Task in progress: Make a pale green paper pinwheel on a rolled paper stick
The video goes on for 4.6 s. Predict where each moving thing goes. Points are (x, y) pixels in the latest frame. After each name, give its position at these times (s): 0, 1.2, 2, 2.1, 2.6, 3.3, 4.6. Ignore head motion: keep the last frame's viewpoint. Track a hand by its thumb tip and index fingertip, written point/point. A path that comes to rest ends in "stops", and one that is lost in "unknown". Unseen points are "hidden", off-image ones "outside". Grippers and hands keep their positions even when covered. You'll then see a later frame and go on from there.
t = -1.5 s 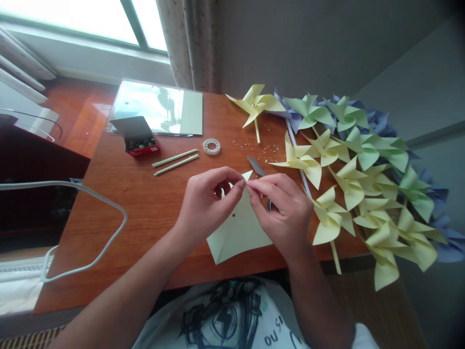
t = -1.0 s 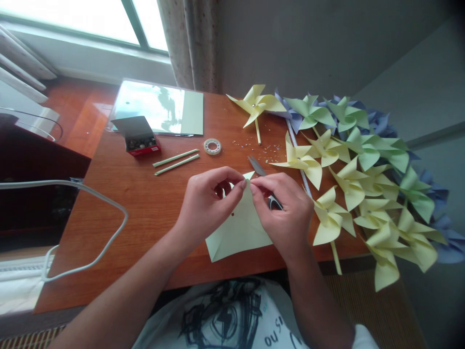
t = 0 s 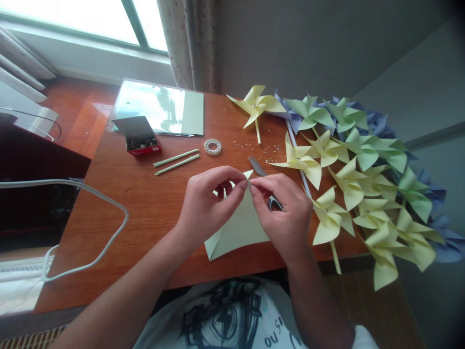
pale green slit paper square: (232, 215) (230, 213) (231, 211) (231, 210) (242, 214) stops
left hand: (245, 186)/(246, 188) (243, 187)/(248, 189) (244, 184)/(247, 189) (245, 184)/(247, 189) (252, 191)/(256, 197) (260, 196)/(257, 195) (253, 189)/(251, 191)
right hand: (255, 188)/(249, 186) (256, 188)/(247, 183) (259, 195)/(245, 181) (261, 192)/(246, 183) (260, 187)/(259, 189) (260, 185)/(259, 190) (277, 205)/(280, 190)

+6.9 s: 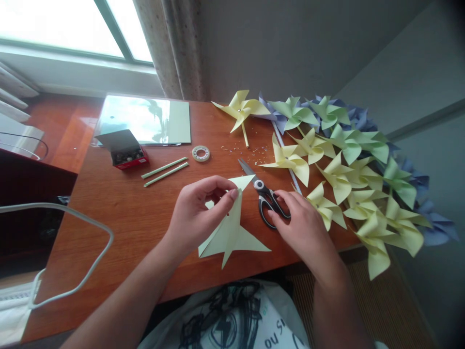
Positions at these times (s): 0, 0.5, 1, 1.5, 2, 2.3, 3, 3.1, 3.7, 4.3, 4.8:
pale green slit paper square: (227, 217) (229, 214) (228, 212) (229, 209) (228, 209) (228, 209) (229, 209) (229, 209) (230, 210) (229, 209) (221, 210)
black and white handled scissors: (262, 190) (265, 187) (263, 201) (262, 202) (262, 203) (263, 203) (263, 203) (263, 203) (264, 204) (266, 199) (276, 186)
right hand: (274, 208)/(273, 194) (272, 207)/(273, 190) (262, 225)/(266, 191) (269, 222)/(268, 191) (270, 223)/(269, 192) (273, 222)/(269, 192) (270, 224)/(269, 192) (271, 224)/(269, 192) (270, 225)/(270, 192) (268, 220)/(270, 191) (269, 201)/(272, 184)

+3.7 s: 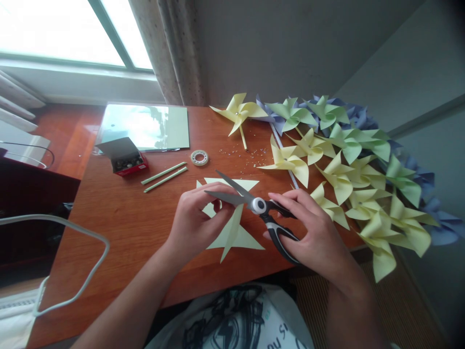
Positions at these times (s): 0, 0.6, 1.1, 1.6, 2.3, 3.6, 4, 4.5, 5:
pale green slit paper square: (227, 214) (226, 214) (218, 214) (211, 214) (215, 220) (226, 225) (232, 220) (240, 202) (237, 201)
black and white handled scissors: (261, 207) (262, 203) (272, 189) (262, 191) (258, 193) stops
left hand: (232, 202)/(241, 203) (235, 200)/(238, 203) (235, 194)/(230, 196) (237, 198)/(229, 200) (239, 196)/(228, 197) (242, 199)/(238, 203) (228, 186)/(226, 192) (219, 181)/(220, 175) (218, 180)/(219, 171)
right hand: (269, 228)/(268, 195) (267, 223)/(267, 194) (267, 204)/(270, 186) (260, 203)/(270, 187) (264, 204)/(266, 187) (242, 202)/(243, 207) (260, 191)/(262, 193) (281, 187)/(282, 190) (278, 193)/(281, 193)

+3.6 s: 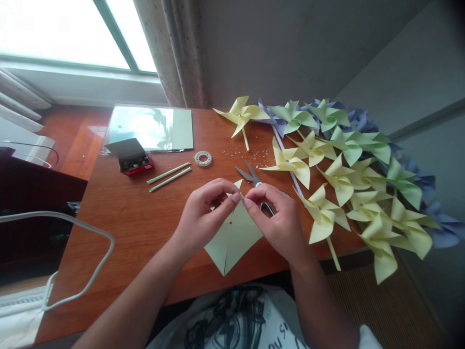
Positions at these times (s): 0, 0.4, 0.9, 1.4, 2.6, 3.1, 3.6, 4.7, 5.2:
pale green slit paper square: (230, 223) (236, 219) (243, 202) (241, 200) (226, 209) (224, 221) stops
left hand: (246, 198)/(242, 203) (233, 186)/(230, 192) (223, 181)/(225, 175) (223, 180)/(223, 172) (226, 180)/(220, 189) (239, 200)/(238, 202) (240, 197)/(241, 199) (241, 195)/(241, 199) (243, 194)/(241, 200)
right hand: (246, 202)/(247, 206) (263, 191)/(265, 193) (284, 188)/(285, 190) (281, 193)/(284, 192) (271, 200)/(269, 201) (241, 191)/(238, 186) (242, 190)/(237, 194) (244, 197)/(237, 198) (243, 191)/(241, 193)

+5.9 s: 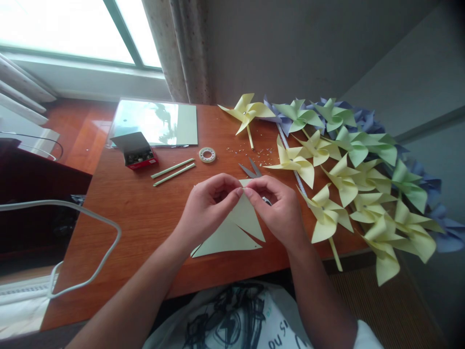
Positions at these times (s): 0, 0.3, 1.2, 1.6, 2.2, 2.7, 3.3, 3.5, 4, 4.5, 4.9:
pale green slit paper square: (226, 217) (226, 218) (228, 214) (229, 216) (231, 217) (233, 217) (237, 220) (236, 220) stops
left hand: (248, 196)/(243, 195) (249, 194)/(243, 195) (245, 195)/(242, 199) (244, 196)/(244, 200) (245, 194)/(243, 198) (240, 194)/(241, 198) (241, 193)/(244, 195) (239, 191)/(243, 193) (240, 193)/(243, 193) stops

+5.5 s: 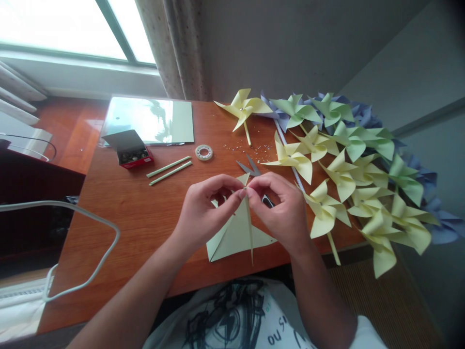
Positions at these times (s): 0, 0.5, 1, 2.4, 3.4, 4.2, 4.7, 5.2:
pale green slit paper square: (235, 219) (231, 219) (231, 218) (230, 217) (227, 210) (226, 214) (226, 213) (229, 216)
black and white handled scissors: (263, 186) (264, 186) (268, 181) (263, 200) (274, 169) (264, 180) stops
left hand: (249, 194)/(246, 195) (243, 191)/(241, 192) (242, 189)/(239, 190) (239, 192)/(243, 191) (241, 186)/(235, 189) (247, 193)/(236, 194) (249, 193)/(237, 193) (245, 193)/(242, 193)
right hand: (251, 190)/(248, 195) (274, 202)/(275, 185) (273, 204)/(278, 182) (265, 213)/(267, 187) (276, 177)/(260, 179) (266, 197)/(270, 181) (260, 200)/(257, 188) (252, 201)/(248, 201)

